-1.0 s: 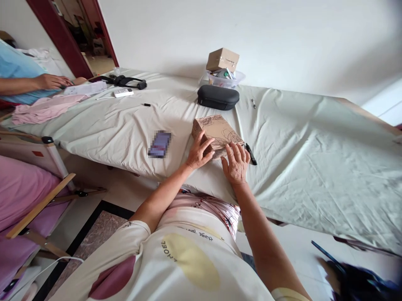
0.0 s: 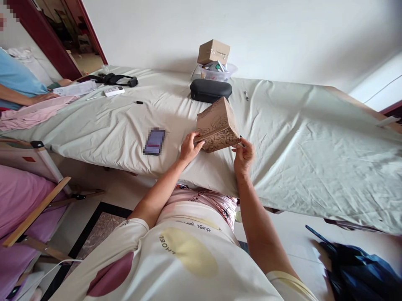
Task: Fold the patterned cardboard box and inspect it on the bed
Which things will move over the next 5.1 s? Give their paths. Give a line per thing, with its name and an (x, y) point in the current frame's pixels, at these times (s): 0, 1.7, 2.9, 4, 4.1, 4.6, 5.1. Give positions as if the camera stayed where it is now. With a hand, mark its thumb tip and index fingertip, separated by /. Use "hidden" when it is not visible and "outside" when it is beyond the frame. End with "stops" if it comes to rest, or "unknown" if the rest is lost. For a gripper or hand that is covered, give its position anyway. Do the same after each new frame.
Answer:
patterned cardboard box: (217, 127) (216, 129) (220, 127) (225, 133) (224, 135) (215, 131) (218, 134)
left hand: (203, 140)/(199, 134) (200, 138)/(197, 139) (205, 141)/(195, 125) (206, 150)/(200, 127) (204, 148)/(199, 127) (191, 133)/(192, 131) (196, 137)/(193, 128)

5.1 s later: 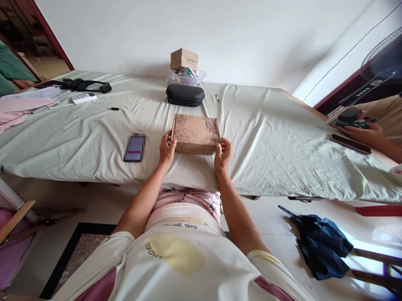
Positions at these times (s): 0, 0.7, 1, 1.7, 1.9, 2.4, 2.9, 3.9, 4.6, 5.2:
patterned cardboard box: (196, 134) (193, 134) (187, 133) (194, 133) (192, 133) (191, 130) (195, 131) (196, 130) (200, 129) (200, 135)
left hand: (176, 139)/(173, 130) (190, 147)/(193, 139) (187, 144)/(181, 132) (182, 143)/(185, 138) (178, 141)/(180, 135) (184, 148)/(176, 139) (190, 151)/(179, 133) (188, 147)/(172, 129) (193, 152)/(181, 131) (186, 150)/(176, 128)
right hand: (218, 144)/(219, 138) (199, 149)/(197, 139) (203, 148)/(200, 139) (209, 146)/(206, 139) (209, 146)/(208, 140) (198, 152)/(202, 143) (194, 152)/(207, 138) (192, 157)/(190, 156) (197, 152)/(197, 140) (213, 147)/(225, 133)

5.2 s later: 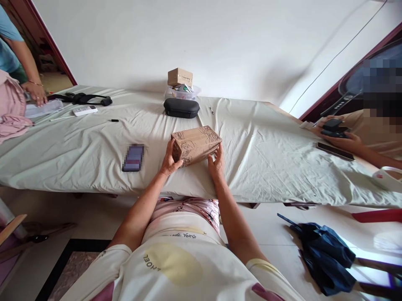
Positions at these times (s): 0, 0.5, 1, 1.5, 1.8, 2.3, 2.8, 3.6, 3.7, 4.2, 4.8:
patterned cardboard box: (196, 145) (189, 143) (188, 145) (181, 141) (182, 140) (189, 142) (187, 144) (187, 142) (188, 140) (193, 144) (193, 144)
left hand: (183, 159)/(173, 138) (170, 148)/(169, 146) (172, 148)/(167, 143) (183, 153)/(172, 141) (191, 161)/(179, 143) (187, 159)/(178, 144) (171, 151)/(167, 145) (186, 156)/(176, 142) (187, 157)/(181, 145) (177, 152)/(180, 146) (179, 159)/(172, 147)
right hand: (209, 155)/(219, 143) (208, 154)/(214, 144) (210, 155)/(210, 148) (193, 163)/(191, 152) (193, 162)/(189, 153) (212, 153)/(213, 147) (202, 156)/(199, 161) (192, 165)/(189, 154) (192, 164)/(190, 153) (207, 156)/(209, 145) (204, 160)/(215, 145)

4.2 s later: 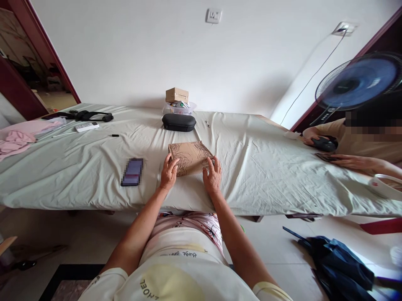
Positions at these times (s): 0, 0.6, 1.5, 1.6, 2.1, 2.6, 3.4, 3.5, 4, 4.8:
patterned cardboard box: (190, 157) (190, 156) (191, 153) (191, 153) (189, 154) (189, 155) (188, 153) (188, 153) (180, 156) (184, 155)
left hand: (175, 165)/(177, 159) (177, 171)/(170, 160) (172, 164)/(168, 158) (173, 165)/(168, 158) (174, 169)/(168, 161) (182, 172)/(166, 155) (172, 162)/(166, 158) (171, 162)/(166, 158) (174, 164)/(163, 153) (184, 172)/(178, 157)
right hand: (204, 168)/(206, 158) (202, 172)/(212, 157) (209, 169)/(217, 158) (206, 169)/(213, 158) (201, 172)/(205, 162) (192, 171)/(211, 157) (206, 167)/(208, 160) (207, 167)/(208, 161) (190, 176)/(188, 174) (196, 171)/(195, 161)

